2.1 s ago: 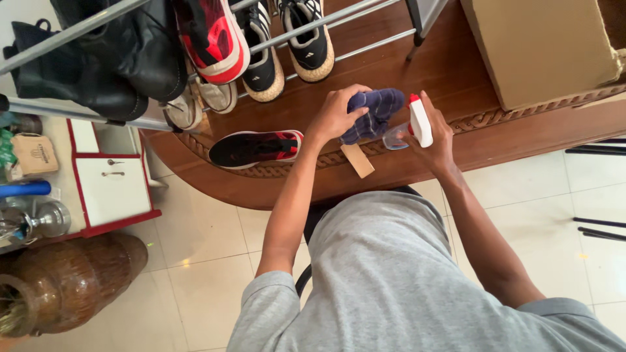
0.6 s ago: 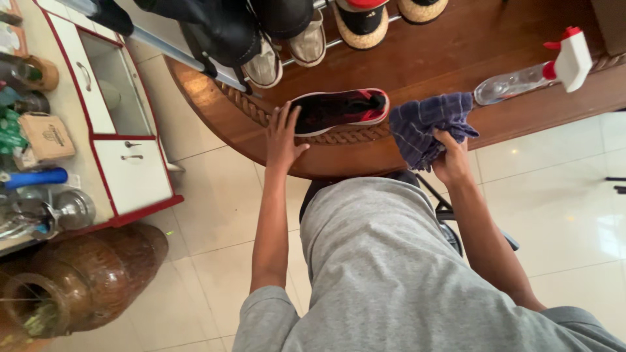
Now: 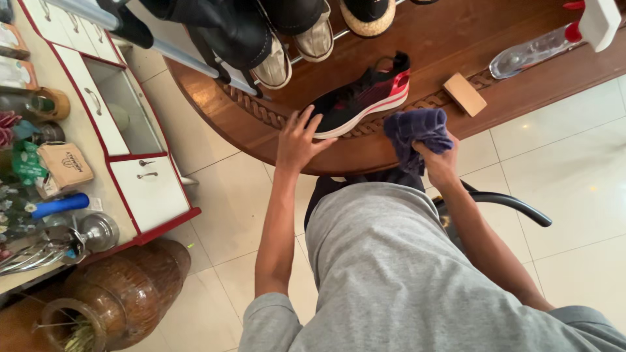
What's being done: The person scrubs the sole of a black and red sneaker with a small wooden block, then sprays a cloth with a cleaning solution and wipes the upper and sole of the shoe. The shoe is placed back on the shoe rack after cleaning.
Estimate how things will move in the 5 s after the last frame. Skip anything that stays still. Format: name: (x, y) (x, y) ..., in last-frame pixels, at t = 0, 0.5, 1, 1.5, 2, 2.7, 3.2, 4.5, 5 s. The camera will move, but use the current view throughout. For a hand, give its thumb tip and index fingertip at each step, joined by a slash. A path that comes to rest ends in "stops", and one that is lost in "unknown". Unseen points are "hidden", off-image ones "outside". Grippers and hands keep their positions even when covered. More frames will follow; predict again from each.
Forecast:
black and red sneaker: (358, 100) (376, 89) (387, 87) (386, 88) (380, 86) (374, 83) (377, 85) (389, 98) (385, 106)
blue checked cloth: (416, 135) (389, 129) (394, 128) (392, 129) (400, 113) (409, 100) (403, 112) (414, 134) (413, 135)
left hand: (334, 139)/(318, 115) (365, 127)/(338, 99) (359, 128)/(364, 99) (357, 122)/(360, 89) (373, 121)/(350, 82) (365, 116)/(345, 95) (368, 116)/(347, 96) (364, 138)/(382, 107) (382, 139)/(388, 110)
right hand: (413, 144)/(416, 130) (389, 142)/(392, 116) (397, 144)/(393, 116) (399, 148)/(390, 118) (398, 125)/(398, 98) (412, 110)/(412, 87) (402, 126)/(402, 100) (407, 143)/(412, 120) (407, 152)/(416, 124)

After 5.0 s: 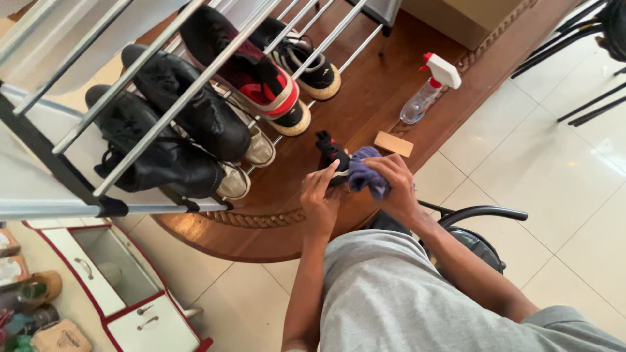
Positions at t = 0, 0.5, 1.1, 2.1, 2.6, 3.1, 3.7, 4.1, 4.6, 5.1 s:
black and red sneaker: (335, 159) (329, 156) hidden (326, 162) (319, 166) (320, 162) (320, 164) (310, 167) stops
blue checked cloth: (367, 172) (360, 168) (352, 167) (353, 159) (346, 154) (342, 153) (341, 153) (333, 161) (336, 158) (332, 146)
left hand: (345, 185)/(338, 162) (351, 178)/(345, 156) (357, 177)/(335, 148) (341, 174)/(315, 151) (330, 170)/(301, 165) (319, 170)/(283, 162) (317, 180)/(290, 166) (312, 183)/(286, 173) (316, 180)/(284, 174) (297, 194)/(280, 177)
right hand: (370, 187)/(364, 163) (364, 191)/(358, 164) (354, 194)/(345, 172) (354, 172)/(350, 152) (345, 167)/(343, 146) (346, 161)/(340, 144) (347, 162)/(337, 145) (339, 176)/(328, 154) (343, 171)/(331, 149) (344, 161)/(328, 141)

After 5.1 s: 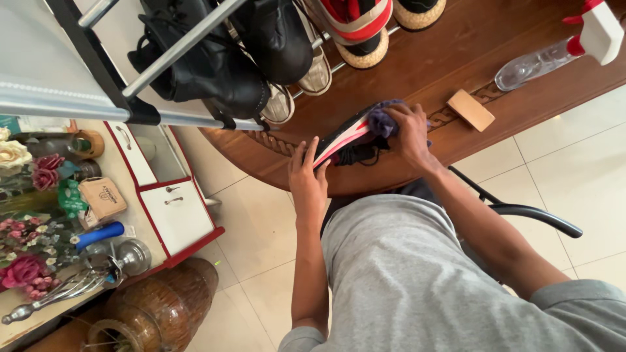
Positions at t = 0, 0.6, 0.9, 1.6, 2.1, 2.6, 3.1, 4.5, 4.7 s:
black and red sneaker: (350, 140) (340, 146) (336, 147) (327, 146) (329, 145) (329, 150) (330, 151) (376, 129) (373, 137)
blue checked cloth: (384, 118) (373, 122) (366, 131) (361, 140) (366, 130) (371, 121) (378, 136) (400, 156) (395, 139)
left hand: (327, 161)/(315, 137) (313, 167)/(305, 141) (315, 164)/(306, 137) (301, 164)/(291, 138) (299, 164)/(288, 139) (310, 166)/(290, 148) (301, 159)/(281, 148) (386, 158)/(377, 104) (387, 166)/(380, 109)
right hand: (391, 139)/(382, 111) (379, 138)/(368, 116) (374, 146)/(366, 122) (369, 154)/(361, 131) (371, 144)/(366, 121) (376, 129)/(369, 107) (378, 149)/(376, 125) (403, 176)/(400, 156) (391, 155)/(393, 136)

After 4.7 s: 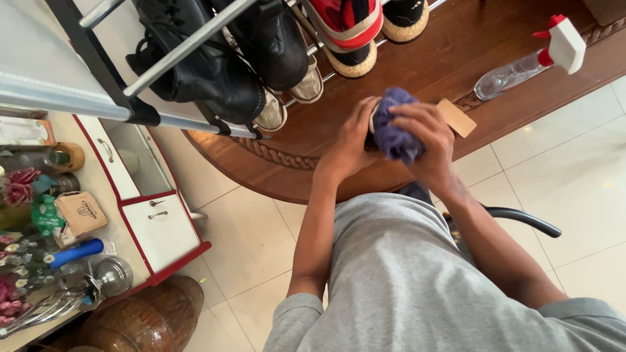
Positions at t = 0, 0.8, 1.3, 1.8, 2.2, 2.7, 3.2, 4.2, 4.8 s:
black and red sneaker: (373, 127) (374, 134) (374, 138) (369, 135) (377, 142) (383, 135) (399, 154) (396, 157) (384, 156)
blue checked cloth: (396, 125) (386, 122) (390, 114) (389, 125) (395, 162) (402, 146) (405, 132) (412, 183) (399, 181)
left hand: (386, 155)/(379, 98) (386, 158)/(367, 103) (382, 161)/(367, 105) (379, 163)/(369, 107) (367, 164)/(377, 115) (392, 166)/(380, 111) (403, 180)/(392, 125) (392, 182)/(390, 130) (374, 183)/(376, 127)
right hand: (392, 142)/(394, 121) (389, 141)/(381, 118) (390, 124)/(388, 103) (382, 139)/(387, 119) (390, 172)/(393, 156) (402, 157)/(403, 136) (402, 140)/(404, 118) (409, 196)/(409, 176) (393, 192)/(401, 175)

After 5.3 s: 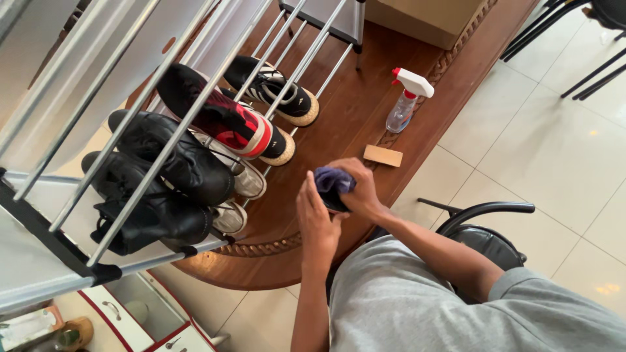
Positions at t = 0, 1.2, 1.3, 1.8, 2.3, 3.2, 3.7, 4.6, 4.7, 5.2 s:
black and red sneaker: (334, 200) (327, 198) (328, 198) (332, 202) (336, 206) (338, 205) (338, 205) (340, 213) (342, 212) (335, 205)
blue checked cloth: (334, 181) (353, 194) (355, 193) (350, 189) (351, 192) (346, 179) (345, 182) (355, 192) (354, 187) (355, 195)
left hand: (347, 214)/(309, 170) (350, 213)/(303, 169) (353, 213)/(305, 169) (360, 213)/(311, 172) (363, 217)/(316, 173) (360, 221)/(313, 170) (358, 221)/(315, 170) (356, 226)/(325, 169) (357, 228)/(327, 170) (352, 223)/(317, 167)
right hand: (338, 184)/(330, 167) (364, 201)/(348, 189) (364, 199)/(350, 187) (357, 195)/(343, 184) (357, 197)/(344, 185) (355, 185)/(340, 171) (355, 189)/(340, 175) (361, 202)/(349, 186) (359, 197)/(347, 180) (361, 203)/(350, 188)

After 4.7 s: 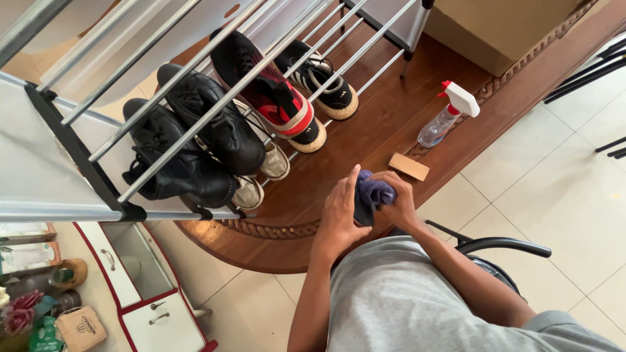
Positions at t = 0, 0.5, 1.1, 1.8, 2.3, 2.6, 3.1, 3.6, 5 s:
black and red sneaker: (362, 209) (356, 201) (350, 197) (354, 194) (351, 193) (353, 196) (337, 198) (336, 206) (329, 198)
blue checked cloth: (376, 190) (375, 197) (375, 203) (375, 197) (376, 191) (374, 190) (363, 191) (354, 186) (370, 185)
left hand: (372, 228)/(357, 165) (368, 223)/(348, 160) (365, 222)/(338, 161) (363, 221)/(339, 160) (365, 216)/(333, 163) (363, 221)/(339, 174) (348, 222)/(311, 185) (343, 232)/(312, 189) (326, 231)/(293, 184)
right hand: (378, 200)/(371, 181) (378, 205)/(372, 188) (383, 215)/(373, 198) (374, 203)/(368, 187) (382, 199)/(373, 182) (375, 193)/(367, 178) (370, 197)/(359, 186) (355, 193)/(347, 182) (372, 200)/(364, 186)

